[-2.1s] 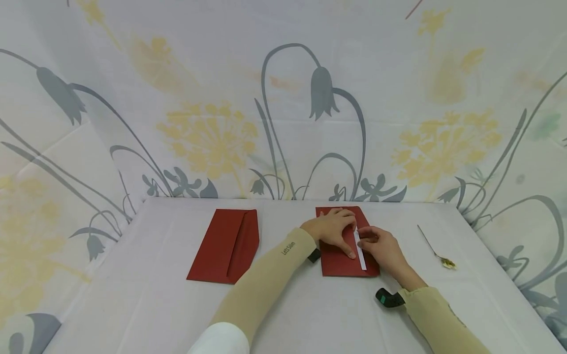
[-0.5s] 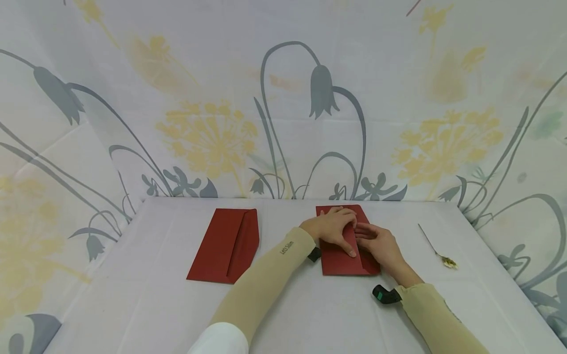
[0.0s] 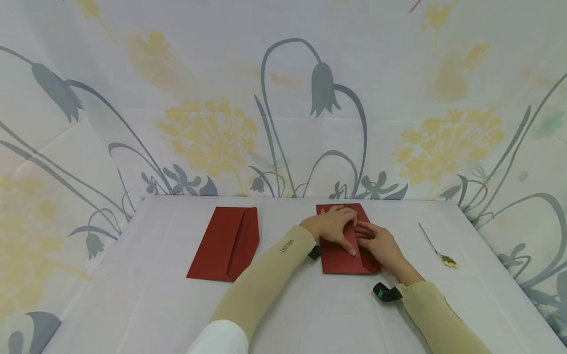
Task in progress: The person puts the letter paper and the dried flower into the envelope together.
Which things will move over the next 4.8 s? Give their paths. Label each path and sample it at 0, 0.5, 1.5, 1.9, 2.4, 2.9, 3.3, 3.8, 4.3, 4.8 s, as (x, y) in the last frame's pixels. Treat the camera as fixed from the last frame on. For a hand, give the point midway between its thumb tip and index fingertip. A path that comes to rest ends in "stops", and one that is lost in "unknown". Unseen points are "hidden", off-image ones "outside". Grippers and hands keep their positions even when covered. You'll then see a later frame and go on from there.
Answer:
right hand: (357, 229) (357, 229) (374, 236) (399, 236) (436, 235) (445, 240) (438, 246) stops

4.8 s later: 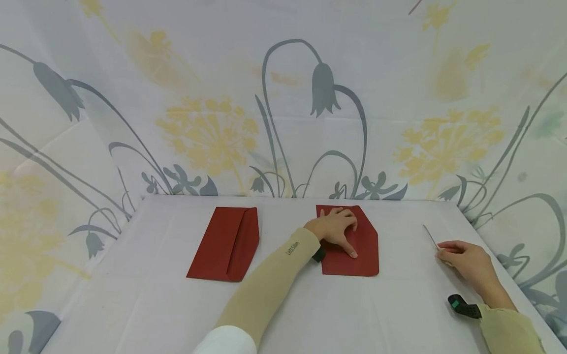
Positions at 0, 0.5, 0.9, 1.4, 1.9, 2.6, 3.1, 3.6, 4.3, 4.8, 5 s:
dried flower with thin stem: (438, 247) (443, 242) (445, 241) (432, 236) (413, 234) (377, 231) (359, 226) (363, 224) (369, 223) (372, 221) (365, 222)
right hand: (438, 248) (447, 245) (454, 245) (442, 239) (420, 238) (381, 235) (363, 227) (362, 227) (365, 226) (366, 225) (362, 228)

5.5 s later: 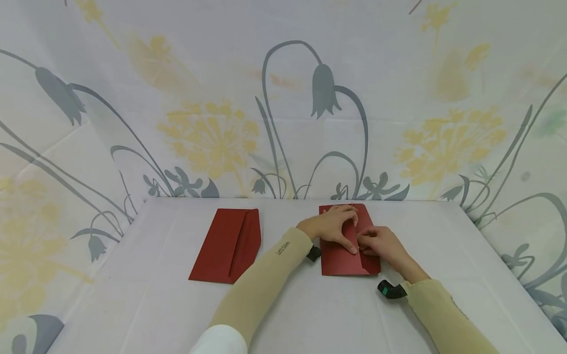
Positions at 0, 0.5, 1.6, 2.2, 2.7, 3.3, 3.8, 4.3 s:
right hand: (359, 237) (356, 241) (359, 214) (358, 218) (358, 221) (356, 227) (362, 232) (368, 236)

